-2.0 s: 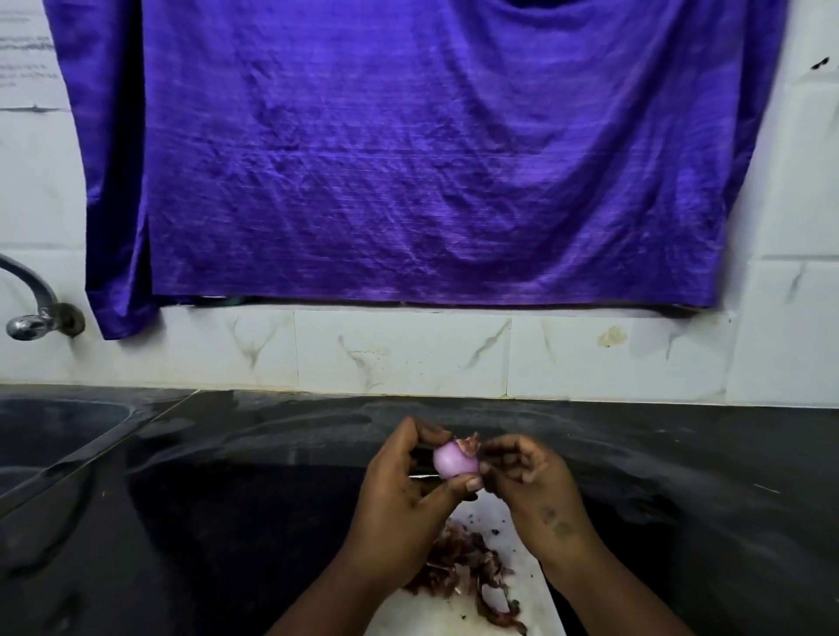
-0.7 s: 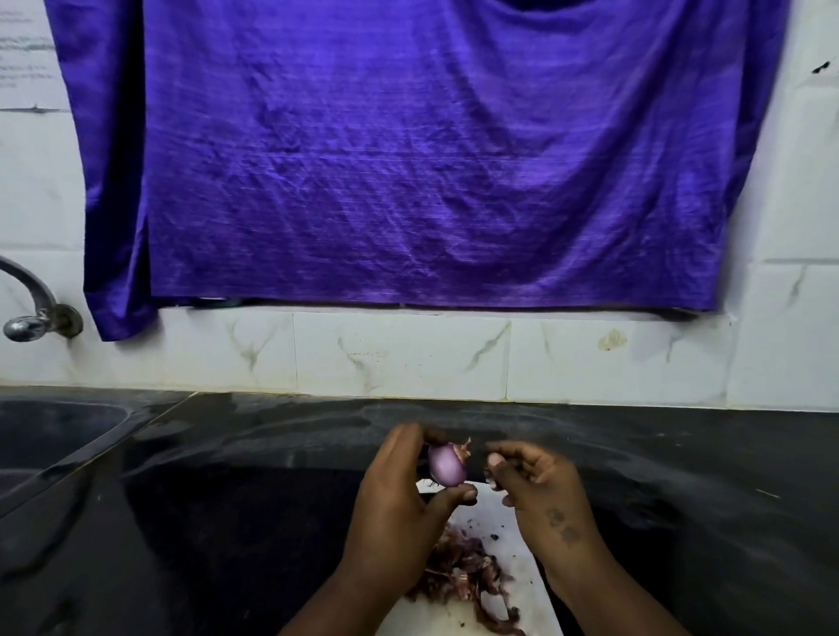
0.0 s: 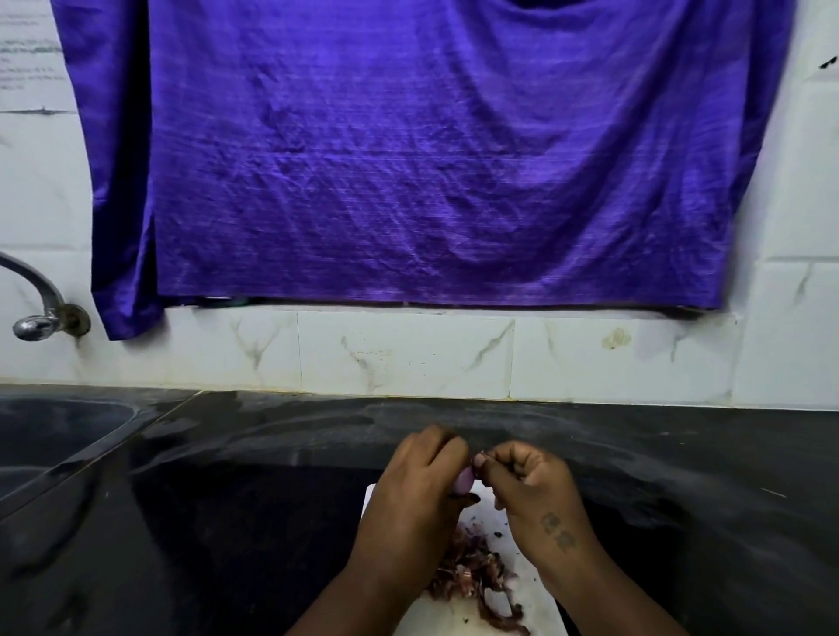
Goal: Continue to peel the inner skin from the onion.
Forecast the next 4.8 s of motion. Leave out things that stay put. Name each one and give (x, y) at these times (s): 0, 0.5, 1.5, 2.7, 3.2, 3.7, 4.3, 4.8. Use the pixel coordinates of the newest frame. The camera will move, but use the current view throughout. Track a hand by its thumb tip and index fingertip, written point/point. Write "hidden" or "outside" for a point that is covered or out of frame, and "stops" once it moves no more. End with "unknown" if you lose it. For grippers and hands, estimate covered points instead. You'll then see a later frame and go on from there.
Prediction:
small red onion: (463, 479) (466, 476) (470, 478) (462, 485) (455, 467) (468, 476) (428, 439) (448, 450)
left hand: (472, 499)/(468, 482) (488, 501)/(471, 477) (494, 505)/(471, 463) (488, 509)/(459, 477) (487, 493)/(450, 460) (494, 501)/(462, 472) (449, 458)/(426, 432) (454, 452)/(456, 446)
right hand: (479, 455)/(475, 472) (506, 460)/(503, 433) (503, 460)/(501, 468) (477, 464)/(477, 467) (503, 465)/(490, 438) (494, 441)/(491, 451) (459, 518)/(452, 525) (491, 454)/(484, 415)

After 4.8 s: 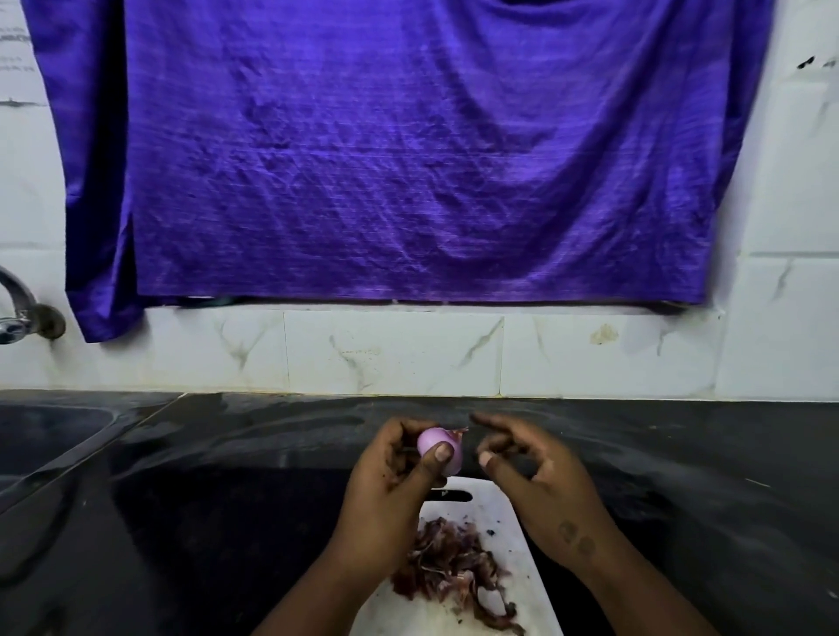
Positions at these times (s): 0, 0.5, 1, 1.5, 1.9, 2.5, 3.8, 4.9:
small red onion: (439, 449) (448, 470) (450, 484) (457, 475) (443, 465) (440, 460) (404, 463) (410, 460)
left hand: (446, 450)/(447, 444) (441, 448)/(456, 459) (448, 455)/(464, 484) (446, 450)/(467, 445) (433, 448)/(453, 438) (449, 464)/(449, 432) (423, 442)/(413, 488) (395, 427)/(425, 448)
right hand: (483, 451)/(475, 411) (468, 465)/(459, 452) (466, 479)/(476, 489) (478, 470)/(476, 475) (465, 461)/(459, 470) (465, 463)/(462, 482) (428, 497)/(419, 525) (442, 480)/(446, 494)

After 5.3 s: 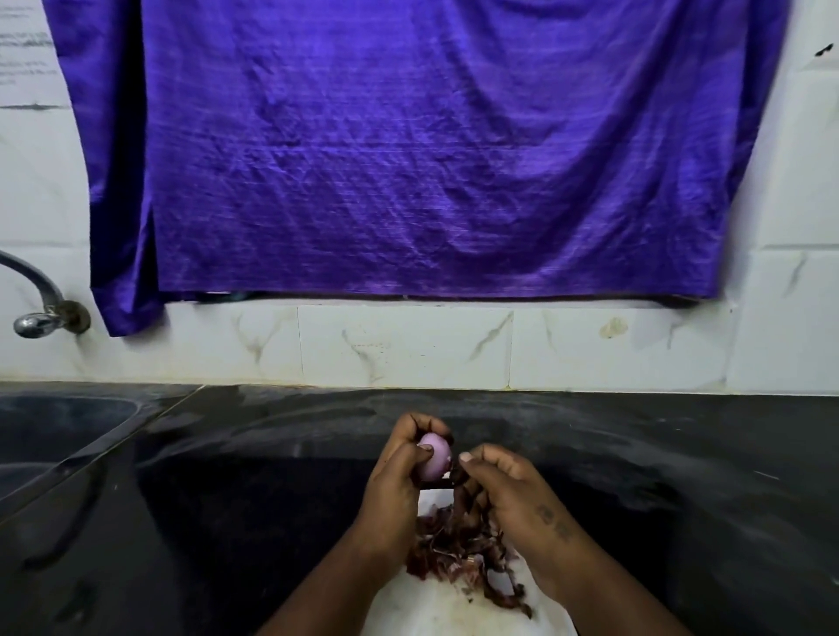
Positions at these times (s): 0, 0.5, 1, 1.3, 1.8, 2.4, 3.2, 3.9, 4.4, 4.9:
small red onion: (434, 456) (421, 456) (417, 454) (413, 452) (417, 458) (372, 438) (430, 464) (411, 452) (429, 458) (435, 477)
left hand: (431, 450)/(452, 442) (449, 428)/(446, 467) (429, 431)/(436, 466) (430, 428)/(435, 469) (406, 424)/(419, 458) (381, 416)/(396, 453) (420, 430)/(439, 462) (423, 430)/(432, 464) (446, 448)/(444, 459) (431, 433)/(434, 453)
right hand: (459, 456)/(453, 485) (452, 462)/(457, 489) (449, 466)/(464, 489) (455, 466)/(467, 482) (437, 463)/(428, 450) (393, 525)/(388, 530) (438, 480)/(433, 460) (441, 470)/(440, 478) (449, 464)/(462, 494) (445, 478)/(449, 468)

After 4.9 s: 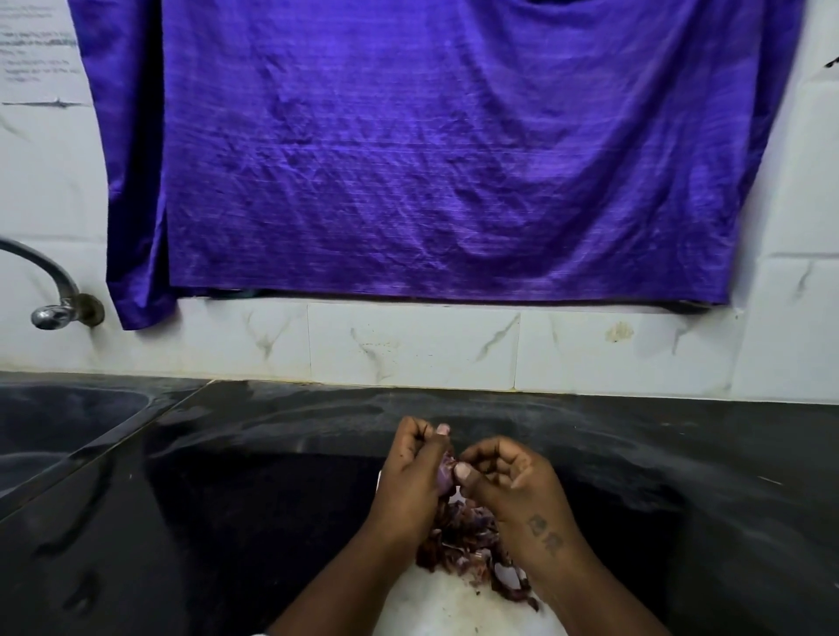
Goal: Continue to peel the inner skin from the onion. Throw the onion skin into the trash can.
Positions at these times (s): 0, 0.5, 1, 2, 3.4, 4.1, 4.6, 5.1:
small red onion: (444, 473) hidden hidden (471, 533) (537, 466) (559, 506) (494, 458) (505, 473)
pile of onion skins: (465, 544) (465, 544) (465, 544) (465, 544) (465, 544) (483, 572) (485, 560) (491, 552)
left hand: (441, 431)/(445, 449) (428, 421)/(430, 444) (452, 423)/(447, 441) (434, 464)/(503, 517) (439, 459)/(448, 467) (465, 486)/(473, 474) (548, 635)/(453, 464) (530, 581)/(461, 461)
right hand: (454, 474)/(459, 465) (446, 476)/(436, 477) (469, 464)/(456, 468) (472, 517)/(463, 502) (510, 454)/(514, 463) (544, 468)/(524, 492) (497, 428)/(477, 459) (517, 437)/(493, 458)

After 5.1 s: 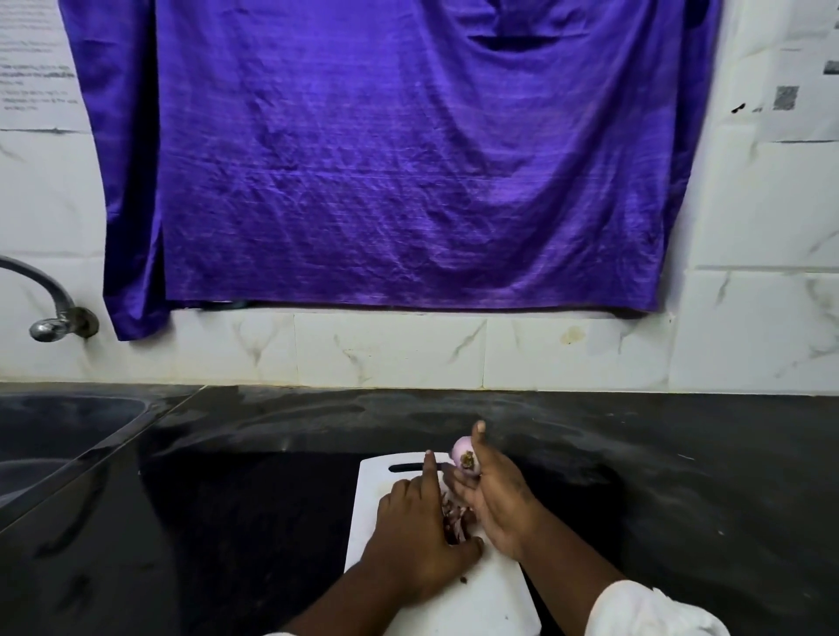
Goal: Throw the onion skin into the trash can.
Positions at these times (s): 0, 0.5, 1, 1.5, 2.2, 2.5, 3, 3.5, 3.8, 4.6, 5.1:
small red onion: (465, 455) (502, 472) (483, 476) (56, 626) outside outside outside outside (431, 510) (477, 454) (449, 473)
pile of onion skins: (455, 521) (467, 523) (433, 508) outside outside outside stops
small onion skin scraps: hidden hidden (440, 556) (440, 556) (440, 556) (440, 556) (440, 556) (440, 556) (440, 556) (440, 564) (429, 573)
left hand: (482, 538)/(430, 447) (471, 527)/(461, 507) (438, 512)/(439, 517) outside outside outside outside outside (406, 555)/(403, 566) (468, 505)/(479, 505) (380, 475)/(407, 472)
right hand: (474, 425)/(457, 445) (515, 441)/(495, 456) (500, 440)/(454, 467) (93, 554)/(11, 620) outside outside outside outside (440, 477)/(415, 509) (494, 426)/(471, 441) (457, 438)/(439, 464)

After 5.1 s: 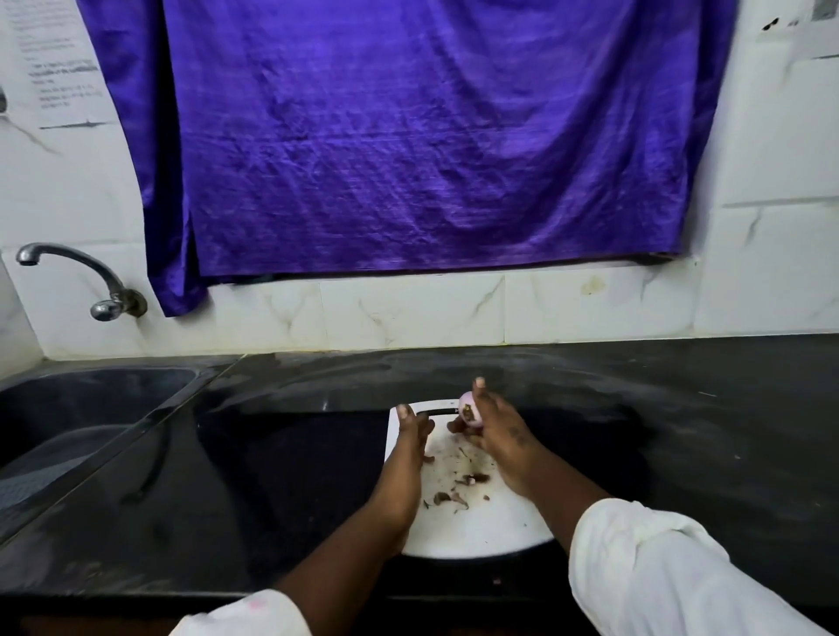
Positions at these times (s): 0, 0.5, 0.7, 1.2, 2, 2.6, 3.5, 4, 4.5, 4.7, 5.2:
small red onion: (469, 409) (496, 407) (497, 417) (496, 416) (322, 567) outside outside (184, 600) (453, 439) stops
small onion skin scraps: (455, 490) (447, 503) (461, 508) hidden hidden hidden hidden hidden hidden hidden hidden
left hand: (405, 407)/(432, 411) (431, 425)/(441, 425) (461, 463)/(455, 452) (473, 547)/(498, 500) outside/(288, 618) outside outside outside/(102, 630) (407, 459)/(408, 436) (402, 449)/(408, 430) (407, 455)/(413, 432)
right hand: (476, 377)/(460, 403) (513, 378)/(486, 399) (512, 386)/(490, 404) (512, 387)/(490, 403) (339, 516)/(296, 561) outside outside outside/(199, 574) (448, 457)/(457, 428) (447, 460)/(454, 432) (453, 469)/(455, 424)

